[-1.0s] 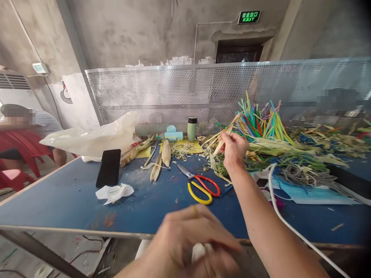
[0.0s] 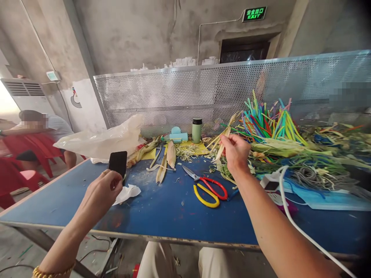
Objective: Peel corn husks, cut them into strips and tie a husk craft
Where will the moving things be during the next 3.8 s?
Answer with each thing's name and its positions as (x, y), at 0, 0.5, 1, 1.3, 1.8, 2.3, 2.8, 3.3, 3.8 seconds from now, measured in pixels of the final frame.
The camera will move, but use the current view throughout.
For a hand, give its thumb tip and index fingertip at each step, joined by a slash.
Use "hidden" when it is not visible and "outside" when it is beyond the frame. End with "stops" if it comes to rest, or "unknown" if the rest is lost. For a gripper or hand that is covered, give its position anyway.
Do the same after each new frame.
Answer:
corn husk strip craft: (223, 139) (224, 138) (208, 145) (202, 152) (200, 149) (204, 145) (205, 141) (207, 140) (211, 138)
crumpled white tissue: (127, 194) (127, 194) (130, 172) (152, 164) (183, 154) (190, 161) (195, 156) stops
left hand: (120, 182)/(121, 183) (161, 191)/(168, 182) (129, 169)/(129, 171) (156, 159)/(154, 160) (183, 148)/(183, 147) (185, 148)/(184, 151) (195, 158)/(193, 160) (188, 156)/(188, 159) (187, 152)/(184, 153)
right hand: (221, 135)/(222, 142) (223, 135)/(223, 142) (207, 144)/(208, 150) (201, 150)/(203, 157) (201, 153)/(200, 150) (195, 151)/(203, 158) (196, 148)/(200, 154) (200, 148)/(201, 153) (204, 147)/(201, 148)

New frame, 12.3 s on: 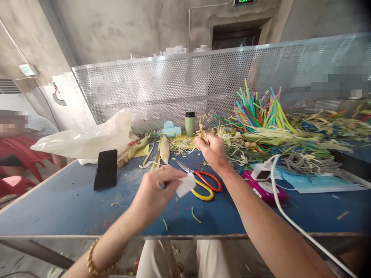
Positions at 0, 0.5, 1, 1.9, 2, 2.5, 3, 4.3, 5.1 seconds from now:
corn husk strip craft: (201, 134) (200, 133) (201, 133) (200, 134) (201, 134) (200, 133) (202, 133) (227, 127) (187, 150)
crumpled white tissue: (186, 185) hidden hidden (125, 159) stops
scissors with red and yellow handles: (202, 182) (202, 182) (202, 182) (202, 182) (202, 182) (203, 183) (174, 184) (220, 176) (220, 168)
left hand: (180, 178)/(189, 179) (134, 147)/(136, 148) unknown
right hand: (197, 138)/(200, 146) (196, 138)/(200, 147) (197, 138)/(202, 147) (196, 138)/(200, 147) (197, 138)/(201, 147) (197, 138)/(200, 146) (199, 137)/(203, 146) (221, 126)/(221, 136) (183, 149)/(188, 156)

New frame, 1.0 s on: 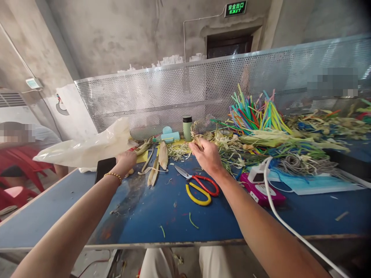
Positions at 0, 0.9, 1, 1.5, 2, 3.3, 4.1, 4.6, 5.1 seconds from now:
corn husk strip craft: (195, 139) (194, 139) (196, 139) (195, 139) (196, 139) (220, 132) (182, 156) (168, 150) (144, 147)
scissors with red and yellow handles: (198, 186) (198, 186) (198, 186) (199, 188) (171, 191) (219, 180) (201, 175) stops
right hand: (191, 143)/(196, 152) (191, 144)/(195, 152) (191, 144)/(196, 152) (192, 143)/(195, 151) (193, 143)/(198, 151) (213, 132)/(214, 141) (178, 155)/(184, 161) (172, 158)/(178, 166) (187, 209)/(190, 212)

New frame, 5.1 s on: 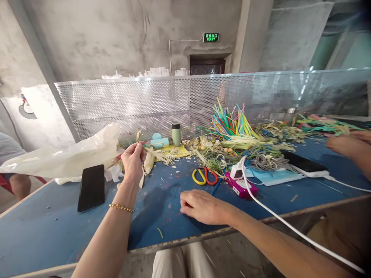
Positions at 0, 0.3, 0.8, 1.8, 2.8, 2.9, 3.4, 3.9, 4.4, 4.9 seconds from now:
corn husk strip craft: (140, 151) (134, 150) (137, 150) (135, 149) (131, 147) (131, 148) (130, 147) (145, 152) (163, 166) (165, 163)
left hand: (143, 143)/(145, 144) (137, 143)/(137, 143) (140, 143)/(141, 143) (138, 143)/(140, 144) (134, 142)/(135, 142) (134, 142)/(134, 143) (132, 142)/(132, 142) (147, 146)/(148, 147) (165, 161)/(165, 159) (169, 158)/(169, 163)
right hand: (182, 207)/(185, 210) (148, 232)/(142, 235) (163, 174)/(163, 171) (172, 159)/(173, 156) (168, 153)/(167, 153) (166, 157)/(163, 158) (163, 142)/(162, 141) (172, 143)/(168, 143) (165, 165)/(162, 171) (169, 161)/(168, 163)

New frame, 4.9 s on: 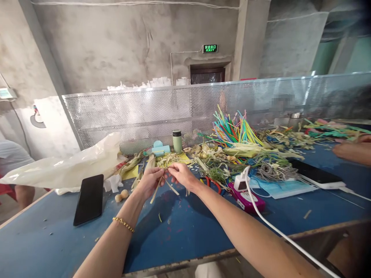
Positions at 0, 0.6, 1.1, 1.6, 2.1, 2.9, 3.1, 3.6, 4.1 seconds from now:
left hand: (169, 169)/(168, 173) (168, 167)/(164, 173) (165, 165)/(163, 171) (167, 169)/(165, 173) (168, 171)/(167, 171) (168, 172)/(167, 169) (168, 170)/(165, 156) (172, 167)/(171, 173) (167, 168)/(165, 172)
right hand: (168, 171)/(168, 173) (167, 171)/(169, 174) (164, 171)/(165, 176) (170, 174)/(168, 173) (167, 170)/(170, 174) (166, 169)/(168, 170) (167, 166)/(170, 170) (170, 165)/(173, 165) (176, 154)/(182, 157)

